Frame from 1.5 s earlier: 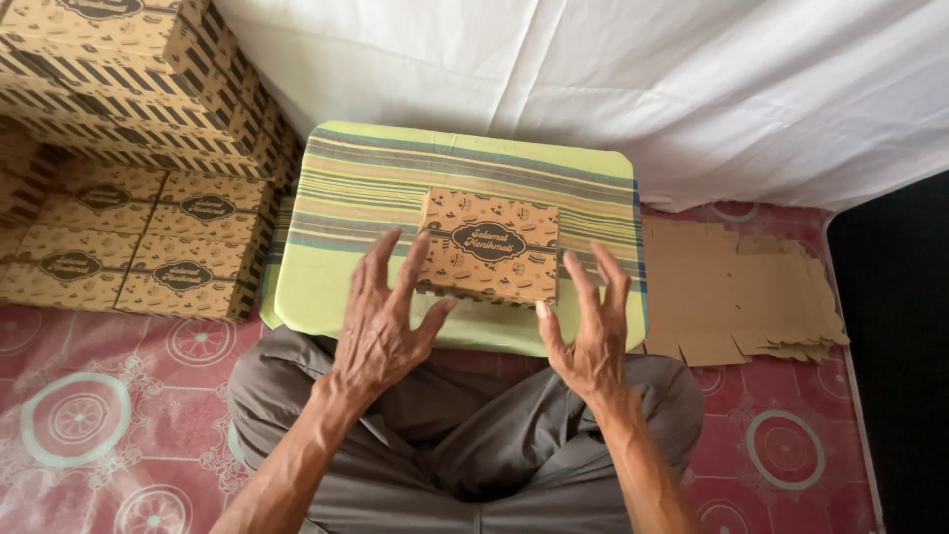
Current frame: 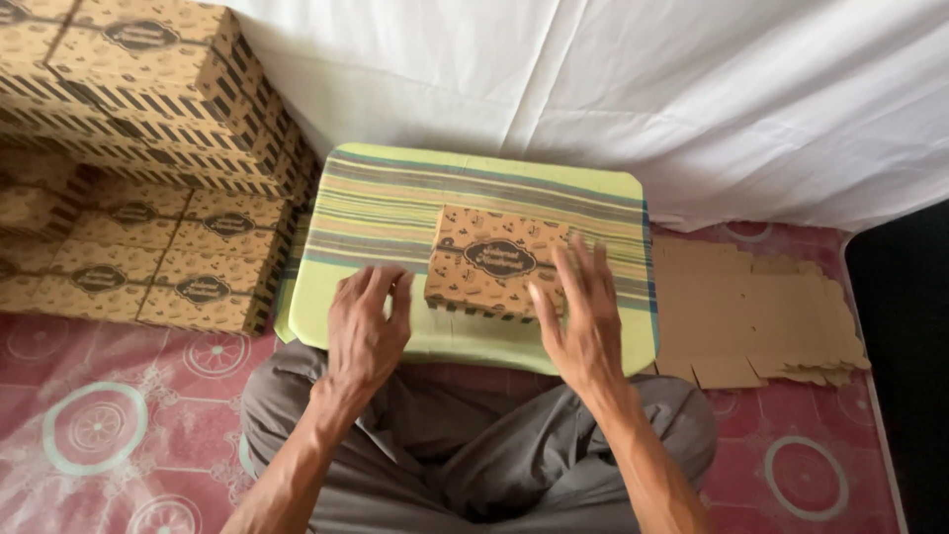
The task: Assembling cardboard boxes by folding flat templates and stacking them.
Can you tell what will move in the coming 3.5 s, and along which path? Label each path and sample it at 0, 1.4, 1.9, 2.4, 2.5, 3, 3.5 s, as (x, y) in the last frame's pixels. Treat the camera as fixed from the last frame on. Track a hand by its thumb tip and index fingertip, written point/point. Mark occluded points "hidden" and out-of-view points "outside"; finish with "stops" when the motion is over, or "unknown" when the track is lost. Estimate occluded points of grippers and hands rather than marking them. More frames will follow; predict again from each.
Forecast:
printed brown cardboard box: (500, 261) (504, 263) (512, 268) (342, 295) (270, 304) (174, 296) outside
left hand: (412, 276)/(412, 278) (494, 310)/(481, 256) (464, 322)/(429, 276) (288, 342)/(263, 318) (239, 349)/(208, 332) (170, 346)/(156, 341) outside
right hand: (532, 288)/(549, 241) (534, 319)/(541, 279) (539, 354)/(575, 313) (391, 407)/(416, 347) (336, 422)/(352, 351) (276, 383)/(250, 332) (290, 334)/(278, 288)

